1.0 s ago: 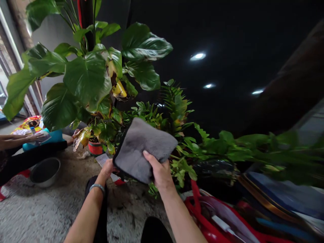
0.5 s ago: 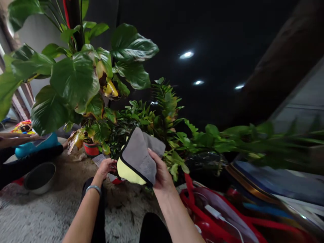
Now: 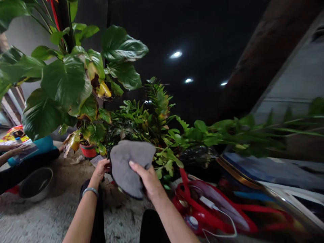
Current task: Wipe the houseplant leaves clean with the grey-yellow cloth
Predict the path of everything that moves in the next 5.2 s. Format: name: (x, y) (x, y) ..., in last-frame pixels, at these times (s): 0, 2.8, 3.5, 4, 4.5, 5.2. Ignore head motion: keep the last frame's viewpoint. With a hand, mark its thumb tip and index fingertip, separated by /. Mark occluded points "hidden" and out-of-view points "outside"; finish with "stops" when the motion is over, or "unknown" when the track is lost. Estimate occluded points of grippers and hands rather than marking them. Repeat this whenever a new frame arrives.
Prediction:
grey and yellow cloth: (130, 166) (166, 231) (173, 221) (167, 196) (175, 184) (149, 220)
left hand: (112, 161)/(111, 163) (129, 167)/(129, 178) (132, 169)/(133, 165) (131, 169)/(133, 165) (132, 171)/(133, 166) (126, 170)/(127, 168)
right hand: (129, 162)/(130, 158) (180, 238)/(172, 228) (182, 217)/(186, 211) (165, 193)/(162, 186) (173, 180)/(172, 174) (148, 215)/(140, 198)

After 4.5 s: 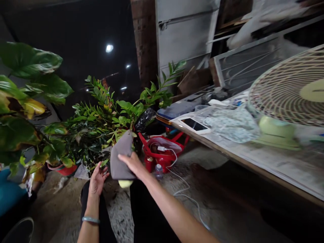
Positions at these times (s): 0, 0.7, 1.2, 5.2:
grey and yellow cloth: (123, 158) (113, 198) (114, 162) (90, 186)
left hand: (99, 168)/(100, 162) (95, 170)/(96, 167) (94, 171)/(97, 168) (74, 172)/(78, 170)
right hand: (120, 156)/(120, 152) (111, 195)/(104, 186) (112, 161)/(111, 154) (89, 190)/(91, 186)

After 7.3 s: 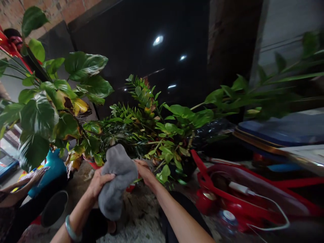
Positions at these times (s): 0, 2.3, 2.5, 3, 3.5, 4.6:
grey and yellow cloth: (117, 179) (117, 181) (102, 148) (101, 170) (102, 186) (121, 188)
left hand: (114, 172)/(115, 168) (115, 180)/(117, 172) (98, 148)/(98, 145) (95, 160)/(98, 159) (99, 169)/(101, 169) (118, 182)/(118, 183)

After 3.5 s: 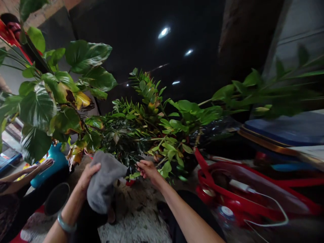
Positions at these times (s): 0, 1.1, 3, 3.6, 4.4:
grey and yellow cloth: (104, 180) (122, 183) (140, 220) (122, 182) (120, 170)
left hand: (101, 164)/(104, 163) (120, 177)/(119, 178) (146, 224)/(146, 213) (117, 162)/(114, 162) (116, 162)/(113, 159)
right hand: (135, 163)/(137, 168) (137, 161)/(137, 165) (130, 184)/(135, 185) unknown

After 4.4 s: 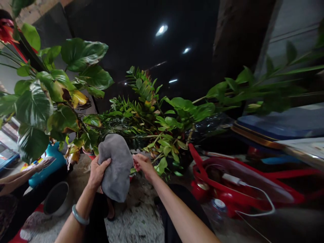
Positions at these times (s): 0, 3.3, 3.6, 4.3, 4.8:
grey and yellow cloth: (116, 167) (118, 188) (108, 153) (129, 169) (115, 182)
left hand: (112, 159)/(110, 156) (118, 161)/(116, 161) (98, 147)/(95, 146) (117, 156)/(116, 157) (109, 174)/(109, 172)
right hand: (131, 155)/(133, 161) (131, 158)/(133, 164) (129, 158)/(130, 163) (132, 163)/(136, 168) (118, 185)/(121, 169)

